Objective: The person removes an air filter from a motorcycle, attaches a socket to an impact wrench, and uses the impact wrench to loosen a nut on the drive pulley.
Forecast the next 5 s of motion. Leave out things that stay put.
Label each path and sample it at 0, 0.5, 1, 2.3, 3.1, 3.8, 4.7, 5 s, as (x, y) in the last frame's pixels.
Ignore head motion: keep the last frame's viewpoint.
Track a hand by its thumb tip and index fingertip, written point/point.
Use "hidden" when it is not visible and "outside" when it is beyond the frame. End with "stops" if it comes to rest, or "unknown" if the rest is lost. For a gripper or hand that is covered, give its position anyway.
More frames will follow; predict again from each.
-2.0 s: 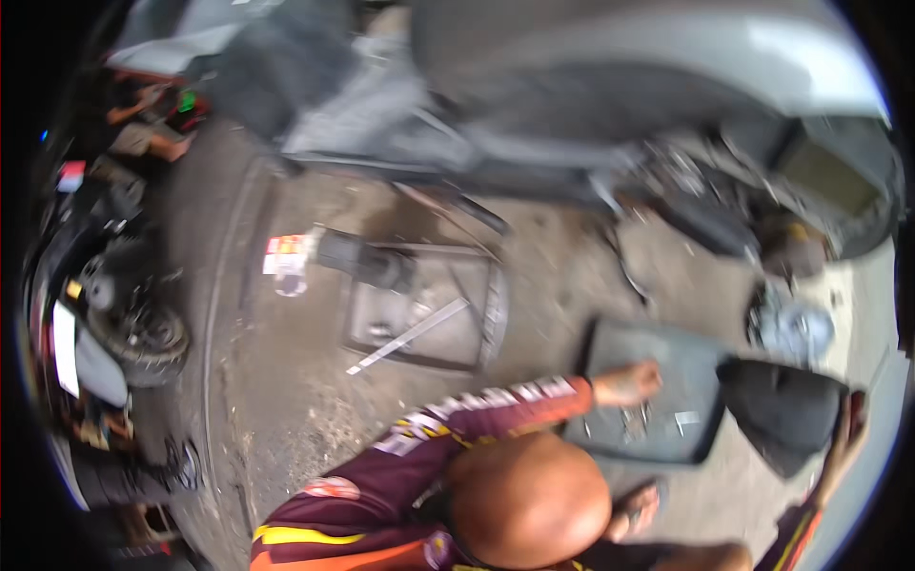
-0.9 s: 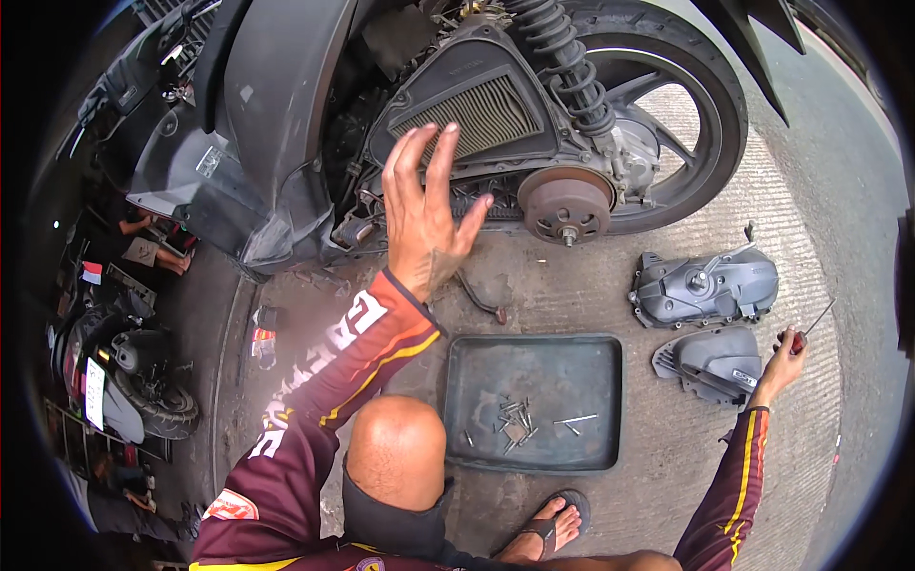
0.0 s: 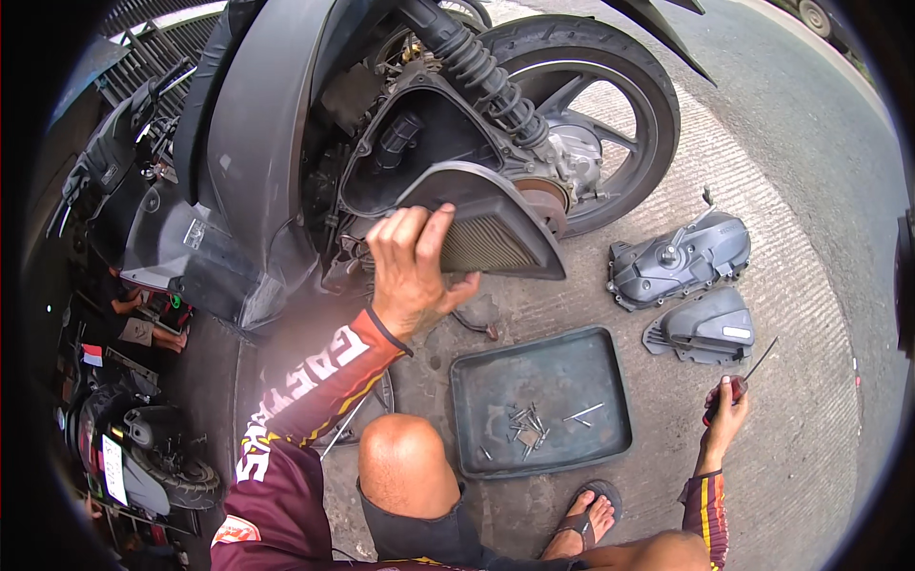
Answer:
red-handled screwdriver: (742, 383) (698, 366) (769, 270) (554, 443) (413, 409) stops
pleated air filter in a gray frame: (483, 228) (625, 362) (710, 299) (710, 291) stops
cordless impact wrench: (299, 372) (299, 372) (299, 372) (299, 372) (291, 377) (330, 407) (348, 371) (336, 415)
steel socket: (332, 416) (332, 416) (332, 416) (332, 416) hidden hidden (338, 426) (306, 402)
left hand: (468, 273)/(457, 207) (616, 375)/(651, 346) (575, 404)/(582, 384) (334, 428)/(333, 427) (321, 377)/(316, 377) (329, 405)/(334, 386) (341, 426)/(333, 422) (295, 402)/(307, 397)
right hand: (726, 377)/(722, 383) (673, 378)/(693, 348) (742, 280)/(753, 271) (519, 453)/(519, 432) (389, 406)/(380, 383) (320, 422)/(328, 400) (354, 397)/(364, 371) (351, 441)/(347, 425)

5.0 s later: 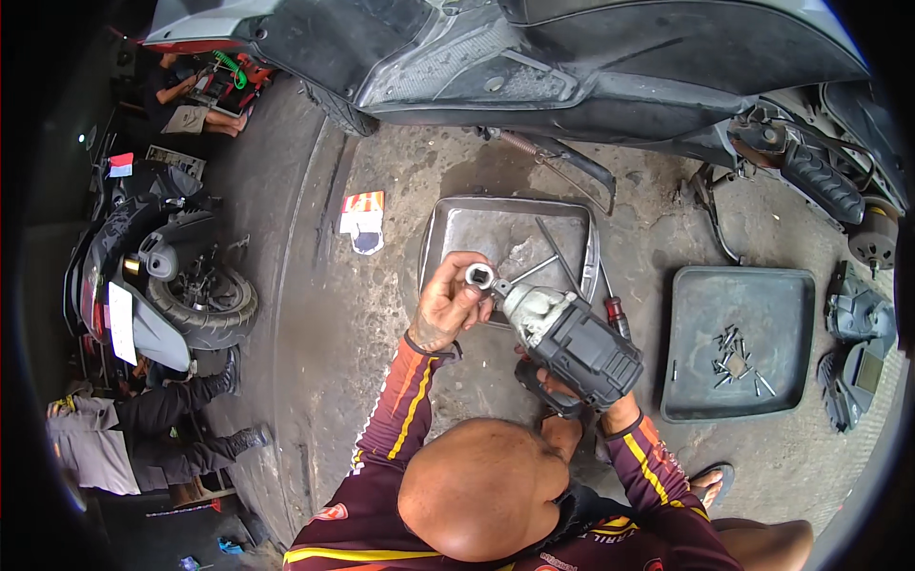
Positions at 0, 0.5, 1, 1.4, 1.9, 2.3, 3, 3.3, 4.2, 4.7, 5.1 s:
cordless impact wrench: (573, 340) (565, 338) (670, 350) (722, 288) (730, 243) (709, 236) (714, 232) (724, 229) (725, 222) (735, 231) (736, 220)
steel socket: (479, 276) (493, 295) (645, 232) (741, 183) (753, 155) (748, 139) (746, 135) (746, 136) (747, 139) stops
left hand: (470, 279)/(482, 264) (509, 245)/(501, 276) (557, 222)/(578, 203) (621, 258)/(635, 262) (626, 179)/(624, 182) (580, 195)/(611, 208) (602, 184)/(629, 204) (626, 186)/(649, 206) (637, 193)/(658, 206) (628, 191)/(645, 209) (633, 188)/(656, 205)
right hand: (556, 368)/(546, 332) (535, 376)/(529, 351) (604, 369)/(617, 294) (683, 281)/(691, 265) (711, 229)/(703, 217) (701, 217)/(692, 208) (685, 211)/(687, 207) (687, 208)/(687, 207) (689, 210)/(687, 213) (701, 204)/(697, 204) (703, 201)/(707, 192)

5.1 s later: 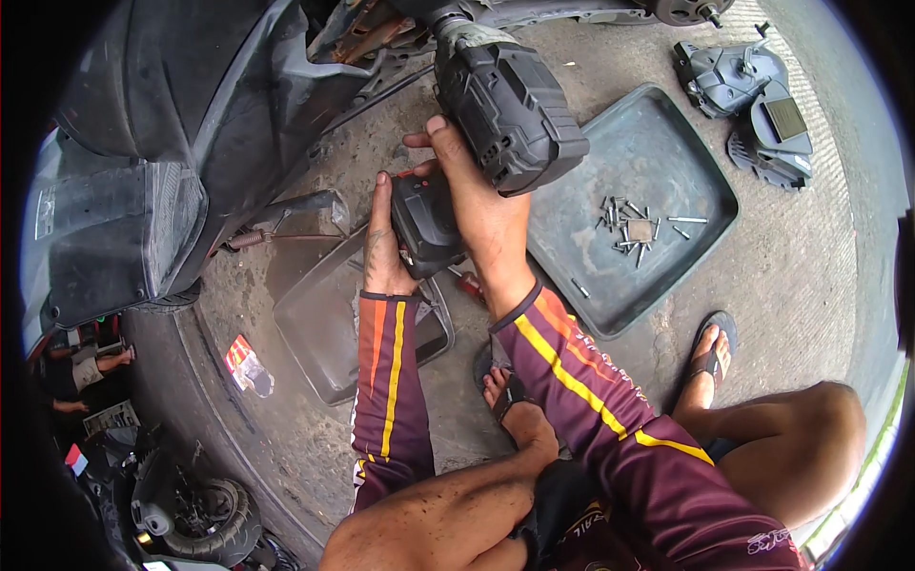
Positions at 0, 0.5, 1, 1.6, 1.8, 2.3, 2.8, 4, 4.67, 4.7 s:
cordless impact wrench: (506, 111) (499, 114) (507, 145) (510, 168) (474, 137) (460, 140) (469, 150) (451, 136) stops
steel socket: (449, 19) (444, 16) hidden hidden hidden hidden hidden (428, 8) stops
left hand: (385, 175)/(427, 166) (386, 180)/(426, 172) (404, 168)/(451, 168) (411, 195)/(430, 192) (400, 186)/(426, 180) (394, 194)/(418, 179) (424, 198)/(416, 187) (408, 196)/(404, 183) (399, 194)/(399, 183) (398, 192)/(398, 182)
right hand: (437, 132)/(442, 115) (435, 140)/(439, 148) (443, 158)/(449, 154) (443, 169)/(450, 170) (428, 167)/(429, 144) (416, 190)/(430, 142) (430, 188)/(439, 152) (421, 184)/(438, 130) stops

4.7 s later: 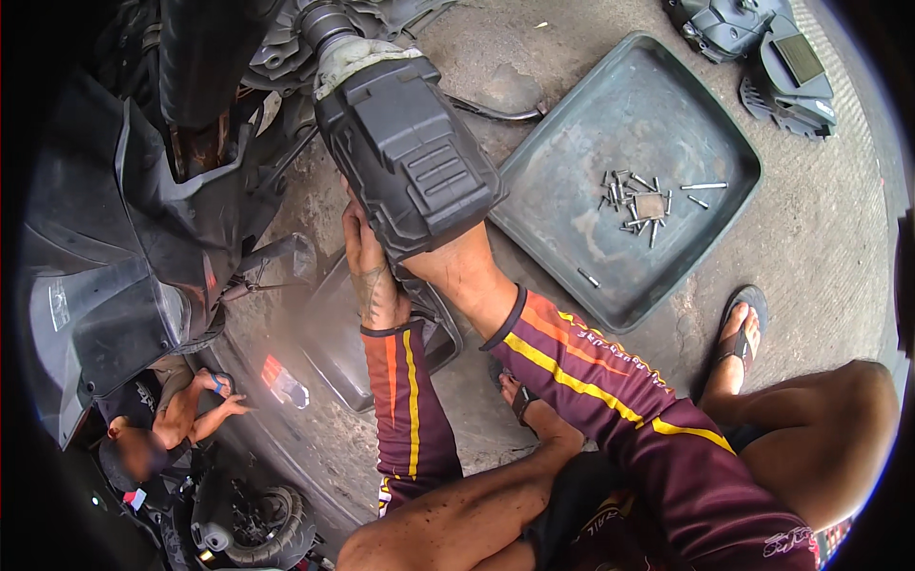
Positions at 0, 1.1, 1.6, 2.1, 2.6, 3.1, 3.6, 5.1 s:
cordless impact wrench: (406, 147) (407, 167) (417, 150) (423, 152) (431, 139) (448, 142) (502, 135) (473, 167)
left hand: (367, 213)/(372, 196) (300, 36)/(369, 36) (305, 30)/(382, 29) (306, 79)/(385, 65) (383, 203)/(395, 186) (399, 188)/(410, 174) (412, 181)/(413, 167) (408, 186)/(405, 175)
right hand: (373, 216)/(382, 145) (392, 219)/(398, 142) (391, 219)/(397, 145) (396, 221)/(404, 152) (390, 219)/(396, 152) (401, 196)/(405, 143) (402, 175)/(405, 147) (415, 189)/(418, 175)

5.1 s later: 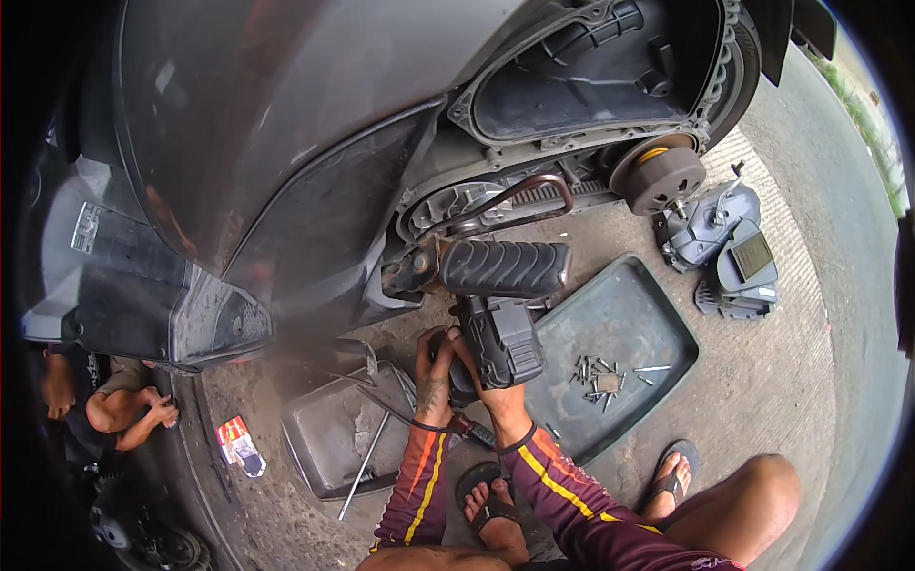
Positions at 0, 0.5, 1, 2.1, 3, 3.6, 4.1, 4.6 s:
cordless impact wrench: (499, 337) (463, 320) (464, 324) (462, 321) hidden hidden (463, 322) (480, 336)
steel socket: hidden (450, 220) (460, 222) (458, 215) hidden hidden (454, 216) (453, 248)
right hand: (460, 341)/(463, 332) (437, 346)/(471, 297) (440, 355)/(483, 297) (436, 357)/(484, 294) unknown

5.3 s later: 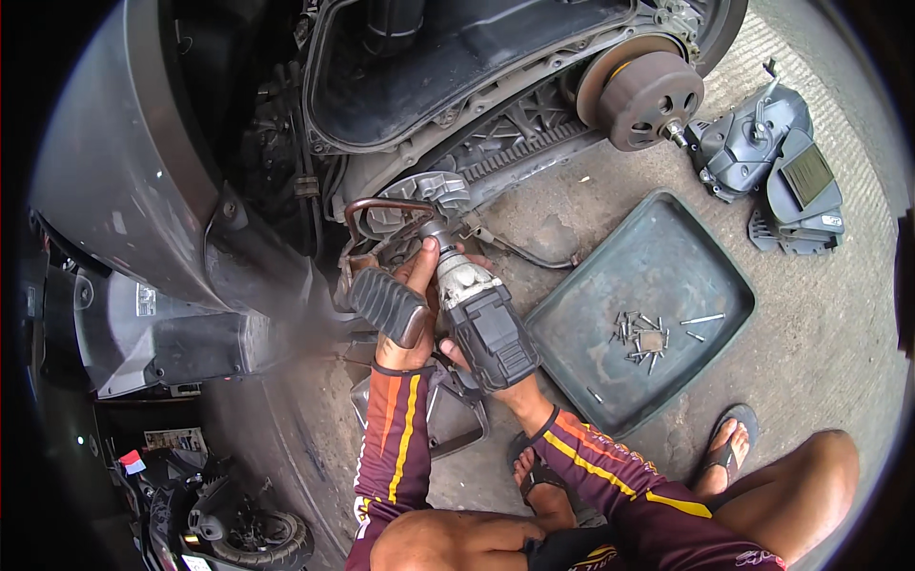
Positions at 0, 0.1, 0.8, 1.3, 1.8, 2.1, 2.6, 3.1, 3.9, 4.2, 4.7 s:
cordless impact wrench: (483, 324) (480, 324) (477, 324) (467, 329) (468, 329) (469, 322) (490, 312) (533, 282) (530, 266) (556, 266) (510, 307)
steel socket: (436, 236) (436, 239) (434, 234) (432, 234) (432, 230) (432, 227) (438, 213) hidden hidden hidden (452, 213)
left hand: (427, 239)/(461, 250) (425, 235)/(458, 247) (410, 232)/(455, 237) (408, 232)/(455, 238) (411, 228)/(458, 237) (410, 227)/(456, 230) (444, 300)/(434, 279) (475, 311)/(477, 295) (480, 309)/(485, 297) (498, 300)/(500, 294) (476, 310)/(479, 304)
right hand: (443, 349)/(455, 316) (441, 345)/(453, 312) (454, 347)/(461, 304) (442, 349)/(457, 299) (444, 343)/(461, 287) (451, 341)/(459, 295) (453, 335)/(470, 289) (485, 300)/(494, 286) (501, 279)/(503, 276) (509, 290)/(511, 289) (472, 320)/(471, 299)

